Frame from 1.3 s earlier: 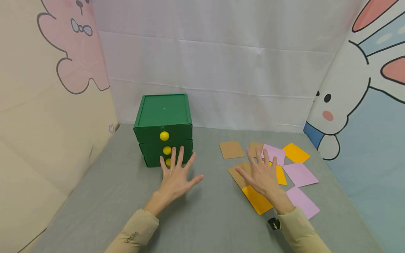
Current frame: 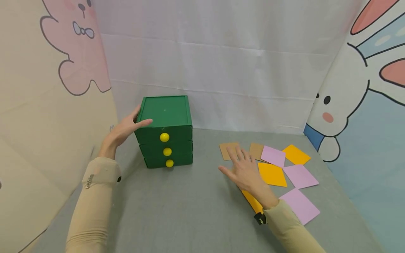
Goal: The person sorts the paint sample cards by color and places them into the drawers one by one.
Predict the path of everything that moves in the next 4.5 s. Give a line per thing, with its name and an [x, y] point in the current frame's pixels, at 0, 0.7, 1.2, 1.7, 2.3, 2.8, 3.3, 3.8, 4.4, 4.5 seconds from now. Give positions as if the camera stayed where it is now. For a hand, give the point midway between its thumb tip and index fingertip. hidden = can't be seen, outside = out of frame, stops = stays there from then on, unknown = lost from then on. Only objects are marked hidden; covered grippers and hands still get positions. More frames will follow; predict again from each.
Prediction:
green top drawer with yellow knob: [165, 135] [165, 135] [165, 135] [164, 135] [164, 138] [164, 140] [164, 144] [164, 147] [166, 149] [166, 150]
right hand: [223, 157] [184, 150] [166, 142] [159, 139] [159, 143] [159, 151] [159, 158] [159, 166] [163, 175] [170, 179]

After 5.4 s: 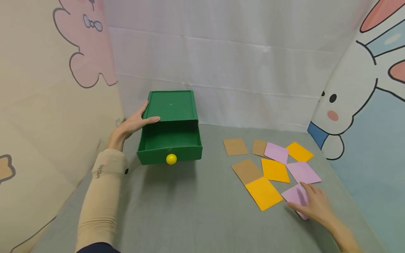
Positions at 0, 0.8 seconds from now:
right hand: [292, 194] [300, 198]

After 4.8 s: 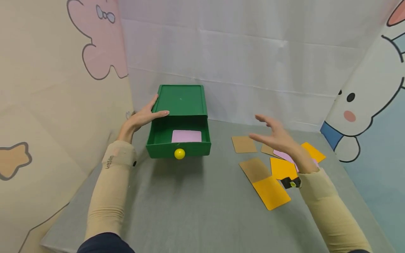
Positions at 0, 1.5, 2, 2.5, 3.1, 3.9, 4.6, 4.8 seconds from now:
pink paint sample card: [315, 164] [305, 162] [298, 154] [276, 141] [255, 131] [225, 122] [200, 120] [196, 122]
right hand: [251, 126] [306, 167] [298, 156] [276, 141] [256, 133] [226, 123] [200, 119] [196, 120]

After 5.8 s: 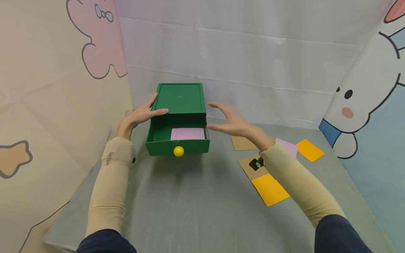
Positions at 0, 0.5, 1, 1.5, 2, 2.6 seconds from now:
pink paint sample card: [287, 148] [287, 148] [286, 145] [286, 145] [284, 145] [272, 138]
right hand: [208, 116] [268, 135] [280, 148] [280, 148] [278, 146] [264, 139]

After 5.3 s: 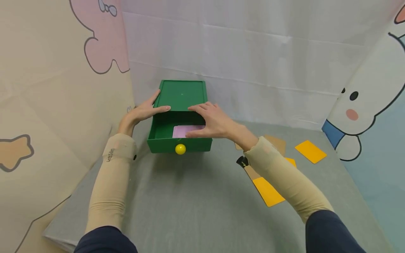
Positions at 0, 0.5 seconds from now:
right hand: [187, 122] [192, 145]

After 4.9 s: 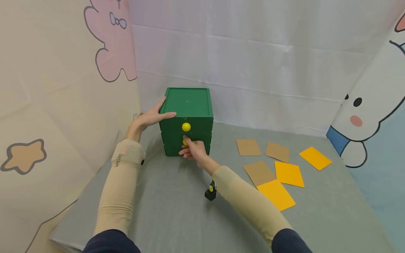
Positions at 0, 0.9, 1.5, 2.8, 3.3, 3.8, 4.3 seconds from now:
green middle drawer with yellow knob: [186, 138] [187, 145] [187, 154] [187, 162] stops
brown paint sample card: [259, 173] [259, 173] [259, 173] [259, 173] [257, 171] [242, 154] [212, 145]
right hand: [181, 143] [181, 156] [182, 171] [226, 175] [257, 175] [244, 156] [214, 147]

